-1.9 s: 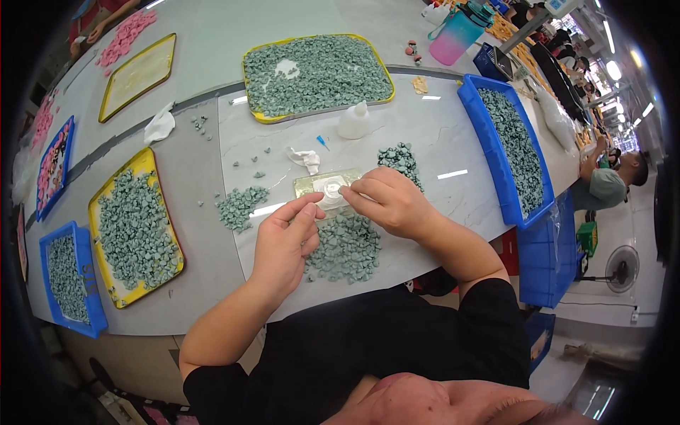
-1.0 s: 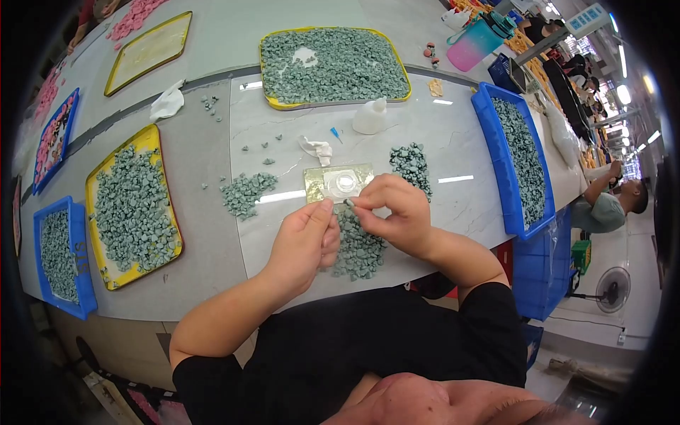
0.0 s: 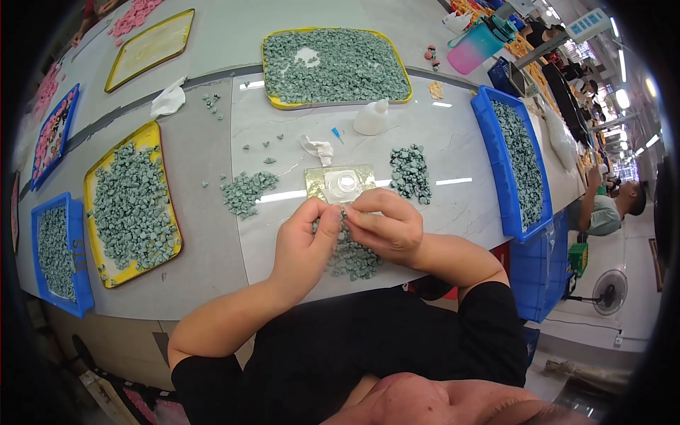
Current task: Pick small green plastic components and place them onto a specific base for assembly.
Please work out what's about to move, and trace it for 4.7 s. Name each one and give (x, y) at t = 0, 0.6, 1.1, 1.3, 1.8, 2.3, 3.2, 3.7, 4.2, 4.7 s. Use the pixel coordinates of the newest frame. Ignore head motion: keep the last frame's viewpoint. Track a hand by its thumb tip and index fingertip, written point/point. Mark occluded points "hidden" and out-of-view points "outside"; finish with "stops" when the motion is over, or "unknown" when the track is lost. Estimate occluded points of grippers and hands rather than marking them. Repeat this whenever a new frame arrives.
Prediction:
small green plastic component: hidden hidden hidden hidden (396, 158) (345, 210) (361, 183) (362, 186) (354, 200) (351, 211)
left hand: (333, 210)/(336, 226) (338, 209)/(343, 233) (357, 225)/(350, 247) (353, 227)/(357, 240) (328, 197)/(340, 199) (340, 214)/(351, 221) (326, 195)/(339, 193) (329, 196)/(334, 186) (335, 199)/(341, 219) (340, 207)/(342, 228)
right hand: (348, 219)/(349, 214) (364, 214)/(357, 201) (386, 185)/(381, 174) (406, 154)/(402, 146) (397, 164)/(396, 153) (358, 221)/(356, 209) (378, 201)/(368, 185) (372, 196)/(369, 182) (362, 207)/(363, 198) (357, 227)/(359, 216)

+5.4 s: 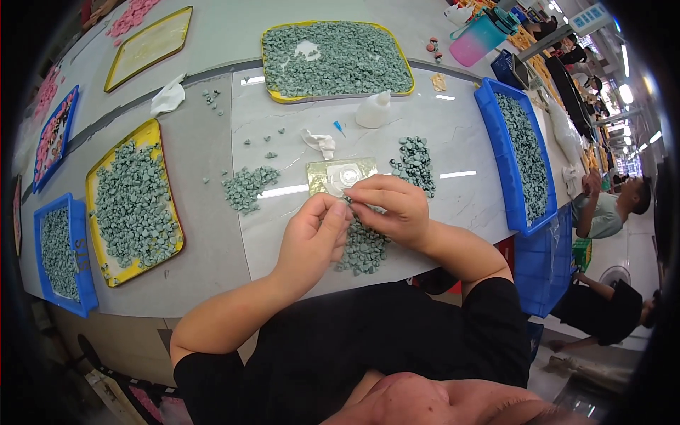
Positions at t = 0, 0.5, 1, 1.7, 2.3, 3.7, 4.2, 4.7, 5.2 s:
small green plastic component: hidden hidden (391, 166) (386, 204) (378, 217) (362, 179) (358, 187) (343, 201) (336, 213)
left hand: (340, 204)/(345, 220) (358, 220)/(357, 232) (354, 206)/(362, 208) (380, 205)/(385, 217) (366, 220)/(370, 221) (324, 187)/(329, 187) (330, 193)/(334, 214) (329, 195)/(329, 226) (322, 209)/(331, 230)
right hand: (355, 205)/(352, 192) (414, 143)/(407, 133) (396, 178)/(393, 164) (409, 224)/(401, 212) (398, 235)/(393, 221) (379, 193)/(370, 180) (367, 196)/(368, 191) (356, 216)/(354, 204) (353, 229)/(344, 214)

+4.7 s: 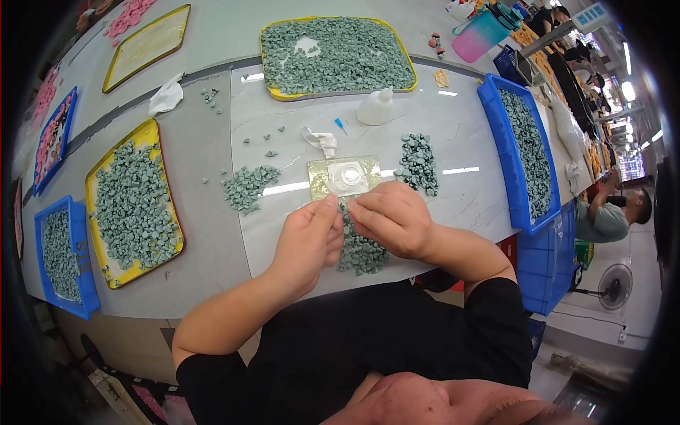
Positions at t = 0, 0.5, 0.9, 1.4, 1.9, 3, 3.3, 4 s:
small green plastic component: (345, 202) (338, 214) hidden hidden hidden hidden (312, 210) hidden
left hand: (331, 196)/(331, 228) (323, 211)/(333, 232) (332, 218)/(338, 233) (255, 198)/(269, 217) (305, 204)/(316, 214) unknown
right hand: (359, 217)/(356, 205) (356, 231)/(346, 216) (354, 242)/(352, 230) (250, 323)/(249, 310) (466, 309)/(473, 377) (587, 357)/(517, 412) (596, 319)/(531, 390) (385, 210)/(383, 201)

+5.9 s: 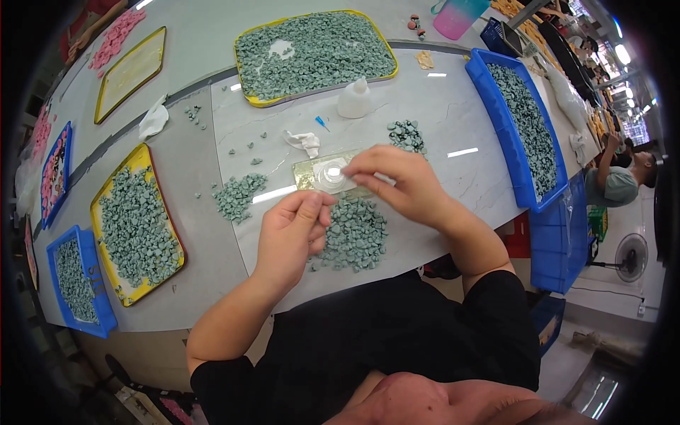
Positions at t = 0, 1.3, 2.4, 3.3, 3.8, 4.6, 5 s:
small green plastic component: (343, 173) (335, 171) (331, 182) (312, 210) (309, 214) hidden hidden
small green plastic component: hidden hidden hidden hidden hidden (377, 164) (346, 179)
left hand: (314, 194)/(329, 202) (301, 191)/(308, 179) (300, 192)/(307, 208) (297, 198)/(309, 226) (294, 209)/(302, 230) (304, 203)/(315, 208) (303, 196)/(316, 194)
right hand: (362, 178)/(352, 168) (358, 184)/(344, 169) (340, 185)/(341, 186) (325, 223)/(322, 213) (321, 222)/(311, 211) (389, 170)/(380, 163) (359, 181)/(353, 172)

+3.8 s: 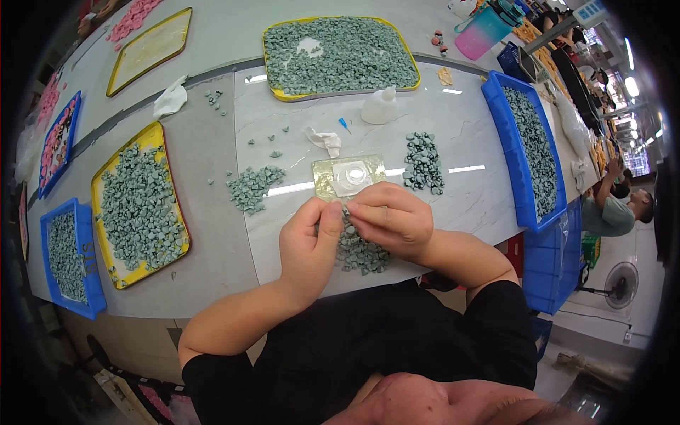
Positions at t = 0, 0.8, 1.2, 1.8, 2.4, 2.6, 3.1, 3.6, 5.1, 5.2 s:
small green plastic component: hidden (404, 171) (378, 182) (364, 194) (355, 197) (367, 178) (361, 175) (360, 187) hidden hidden
left hand: (332, 205)/(335, 226) (339, 200)/(349, 206) (339, 193)/(350, 194) (351, 202)/(364, 205) (346, 201)/(354, 199) (339, 195)/(349, 189) (328, 191)/(332, 195) (338, 195)/(348, 208) (356, 213)/(355, 224) (345, 203)/(351, 214)
right hand: (354, 221)/(351, 208) (415, 178)/(407, 171) (390, 185)/(386, 176) (375, 199)/(370, 185) (371, 205)/(361, 194) (385, 193)/(374, 179) (382, 194)/(368, 176) (369, 198)/(367, 189) (415, 178)/(408, 167) (415, 192)/(409, 182)

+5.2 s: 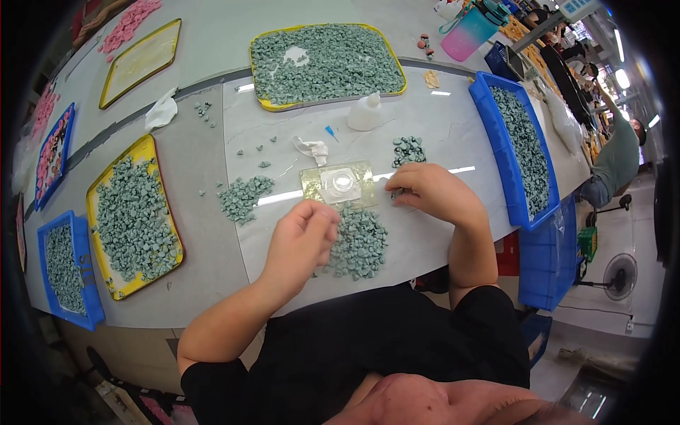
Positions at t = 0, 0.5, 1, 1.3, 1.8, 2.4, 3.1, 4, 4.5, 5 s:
small green plastic component: (394, 194) (350, 218) (343, 207) (355, 185) (345, 185) (357, 183) (349, 201) (341, 208) stops
left hand: (328, 210)/(335, 221) (342, 216)/(350, 224) (337, 212)/(345, 223) (319, 208)/(328, 203) (308, 201)/(323, 210) (324, 207)/(333, 199) (323, 202)/(330, 226) (331, 210)/(337, 231) (327, 210)/(329, 240) (333, 215)/(336, 238)
right hand: (401, 197)/(394, 187) (360, 222)/(359, 209) (357, 221)/(351, 208) (368, 200)/(361, 186) (365, 201)/(352, 185) (366, 185)/(361, 188) (361, 212)/(355, 197) (353, 213)/(349, 203) (350, 217)/(343, 203) (354, 219)/(348, 207)

